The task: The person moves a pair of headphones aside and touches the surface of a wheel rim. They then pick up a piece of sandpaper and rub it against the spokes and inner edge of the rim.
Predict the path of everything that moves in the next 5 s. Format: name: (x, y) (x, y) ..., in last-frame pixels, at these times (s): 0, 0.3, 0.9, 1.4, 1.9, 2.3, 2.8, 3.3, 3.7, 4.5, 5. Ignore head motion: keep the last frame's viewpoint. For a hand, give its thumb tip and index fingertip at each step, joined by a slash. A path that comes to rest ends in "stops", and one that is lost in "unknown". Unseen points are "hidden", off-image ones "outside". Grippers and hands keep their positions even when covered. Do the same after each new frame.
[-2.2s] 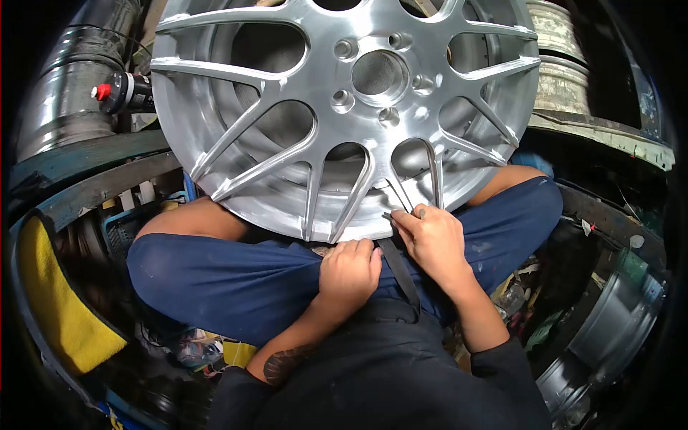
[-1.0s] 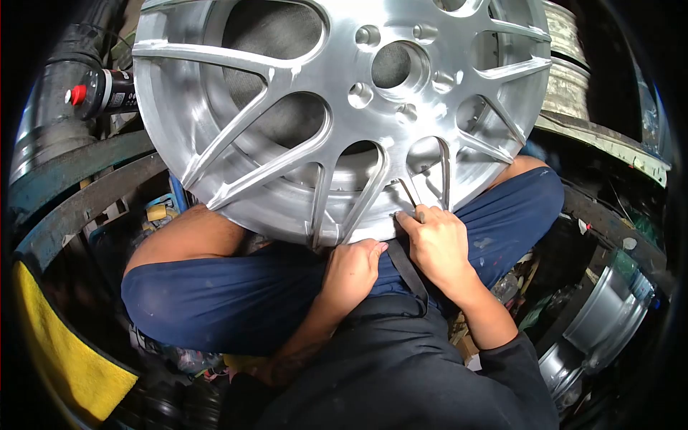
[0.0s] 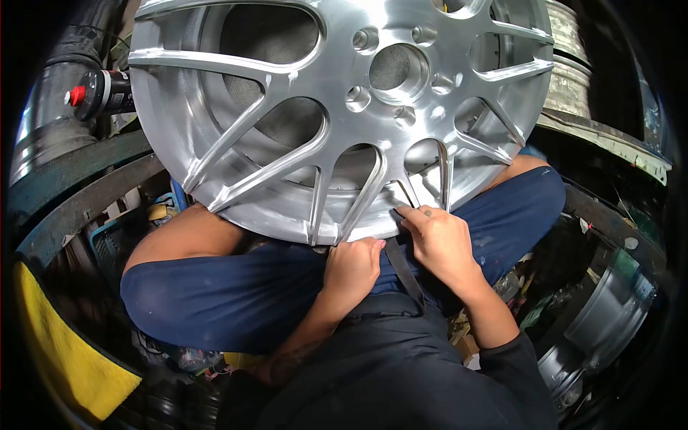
gray piece of sandpaper: (396, 214) (391, 219) (392, 222) (394, 217) (392, 219) (383, 220) (385, 220) (394, 233) (387, 228) (392, 229) (395, 231)
left hand: (381, 243)/(375, 250) (383, 243)/(375, 250) (381, 243)/(372, 253) (383, 242)/(375, 252) (382, 244)/(373, 252) (382, 242)/(371, 253) (378, 225)/(386, 231) (382, 231)/(386, 241) (384, 233)/(387, 234) (391, 229)/(390, 225) (387, 228)/(389, 226)
right hand: (412, 225)/(406, 216) (405, 226)/(401, 221) (406, 228)/(402, 224) (404, 227)/(403, 227) (406, 228)/(405, 225) (400, 229)/(400, 228) (401, 226)/(400, 224) (407, 234)/(406, 228) (394, 222)/(393, 208) (398, 233)/(396, 227) (402, 239)/(403, 231)

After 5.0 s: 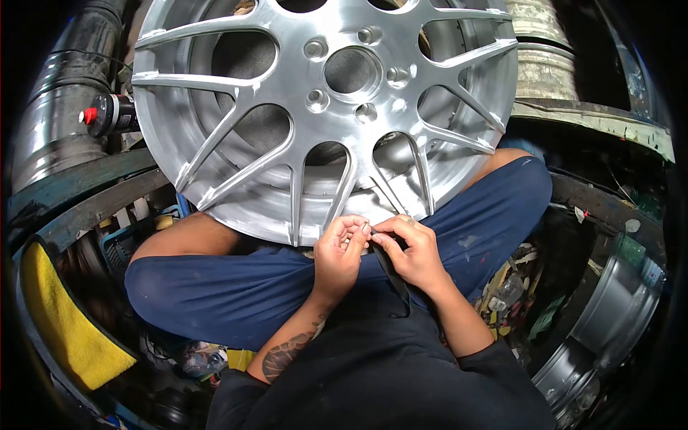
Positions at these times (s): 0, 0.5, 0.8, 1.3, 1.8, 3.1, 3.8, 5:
gray piece of sandpaper: (371, 230) (383, 215) (375, 212) (370, 219) (371, 222) (366, 221) (376, 212) (368, 219)
left hand: (364, 227)/(366, 226) (344, 224)/(355, 230) (311, 218)/(323, 236) (313, 215)/(327, 232) (319, 216)/(332, 230) (324, 220)/(332, 197) (311, 229)/(298, 207) (303, 124)/(284, 155)
right hand: (378, 237)/(379, 230) (390, 222)/(386, 213) (386, 219)/(385, 214) (384, 229)/(384, 226) (383, 232)/(383, 230) (380, 233)/(376, 225) (383, 223)/(383, 217) (384, 228)/(383, 225)

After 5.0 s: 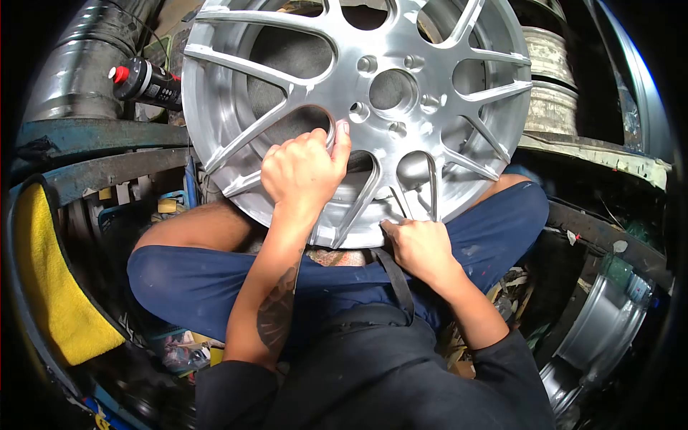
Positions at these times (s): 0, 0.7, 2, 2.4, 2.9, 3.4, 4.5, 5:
left hand: (344, 126)/(317, 153) (343, 125)/(317, 151) (343, 124)/(318, 150) (341, 125)/(318, 149) (341, 125)/(319, 149) (342, 126)/(320, 148) (314, 119)/(300, 132) (315, 123)/(302, 131)
right hand: (397, 236)/(395, 233) (393, 234)/(387, 228) (398, 235)/(390, 224) (393, 233)/(384, 223) (396, 234)/(393, 230) (401, 234)/(393, 227) (389, 231)/(390, 230) (392, 235)/(395, 234)

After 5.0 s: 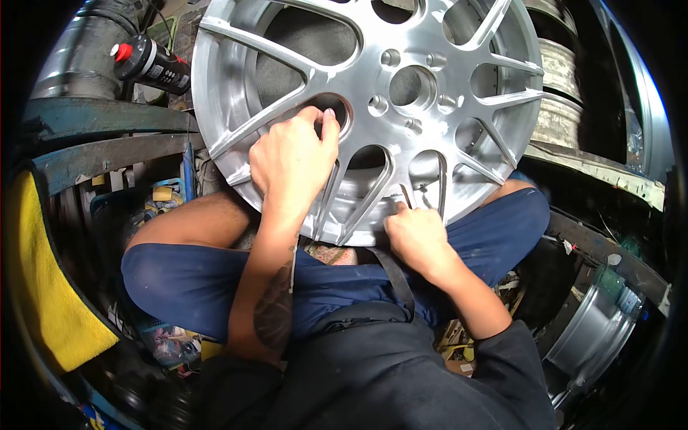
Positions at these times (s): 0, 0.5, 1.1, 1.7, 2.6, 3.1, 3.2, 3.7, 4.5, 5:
gray piece of sandpaper: (386, 225) (404, 230) (383, 224) (376, 225) (377, 223) (401, 224) (389, 222) (383, 223) (379, 231) (374, 242)
left hand: (331, 115)/(315, 123) (331, 115)/(313, 123) (332, 115)/(313, 123) (330, 114)/(313, 132) (332, 114)/(315, 126) (330, 114)/(312, 133) (330, 115)/(312, 134) (330, 115)/(312, 131) (333, 116)/(318, 124) (336, 121)/(334, 117)
right hand: (397, 234)/(399, 233) (420, 239)/(414, 232) (397, 230)/(390, 225) (387, 230)/(390, 228) (384, 234)/(388, 233) (414, 233)/(405, 222) (402, 230)/(394, 220) (391, 231)/(395, 231) (384, 240)/(388, 237) (381, 240)/(375, 238)

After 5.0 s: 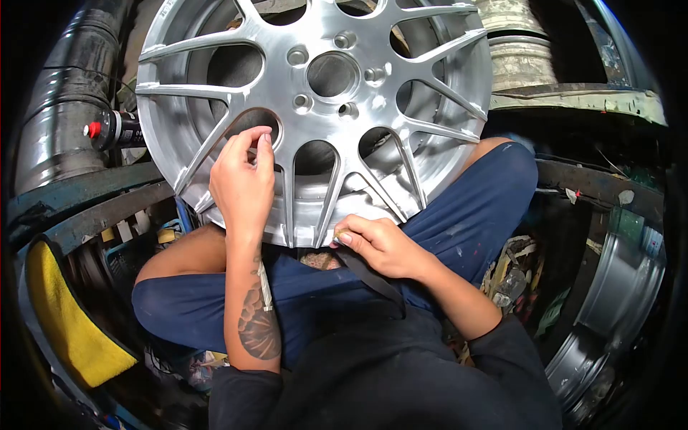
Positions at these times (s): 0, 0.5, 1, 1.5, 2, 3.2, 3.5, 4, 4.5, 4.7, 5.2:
gray piece of sandpaper: (338, 239) (348, 221) (355, 210) (350, 205) (394, 171) (363, 215) (355, 218) (360, 217) (359, 218) (358, 220) (356, 211)
left hand: (265, 136)/(266, 132) (281, 148)/(288, 139) (323, 186)/(345, 209) (321, 199)/(313, 169) (286, 163)/(274, 144) (295, 177)/(281, 173) (296, 179)/(280, 172) (300, 181)/(285, 172) (299, 181)/(284, 171) stops
right hand: (342, 235)/(339, 234) (357, 218)/(339, 218) (346, 229)/(335, 222) (386, 213)/(359, 196) (397, 161)/(395, 166) (381, 230)/(369, 214) (367, 226)/(366, 217) (373, 222)/(382, 225) (367, 218)/(359, 212) (371, 219)/(361, 210) (380, 217)/(369, 209)

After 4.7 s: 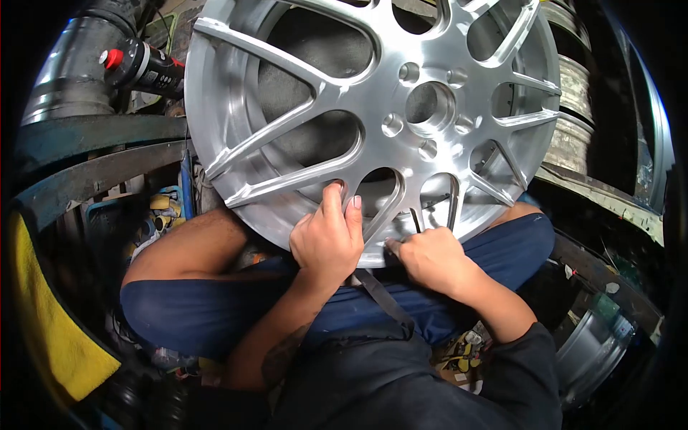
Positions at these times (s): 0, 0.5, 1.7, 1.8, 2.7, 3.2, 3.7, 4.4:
gray piece of sandpaper: (390, 250) (395, 244) (390, 250) (389, 250) (393, 250) (475, 227) (494, 203) (498, 228)
left hand: (357, 201)/(339, 185) (356, 199)/(337, 185) (353, 203)/(335, 186) (353, 201)/(337, 186) (354, 199)/(336, 186) (356, 198)/(332, 176) (458, 254)/(447, 208) (452, 267)/(436, 244)
right hand: (405, 254)/(395, 242) (417, 257)/(407, 246) (407, 255)/(395, 243) (397, 253)/(388, 246) (403, 257)/(408, 261) (478, 232)/(461, 221) (509, 197)/(477, 205) (506, 227)/(483, 233)

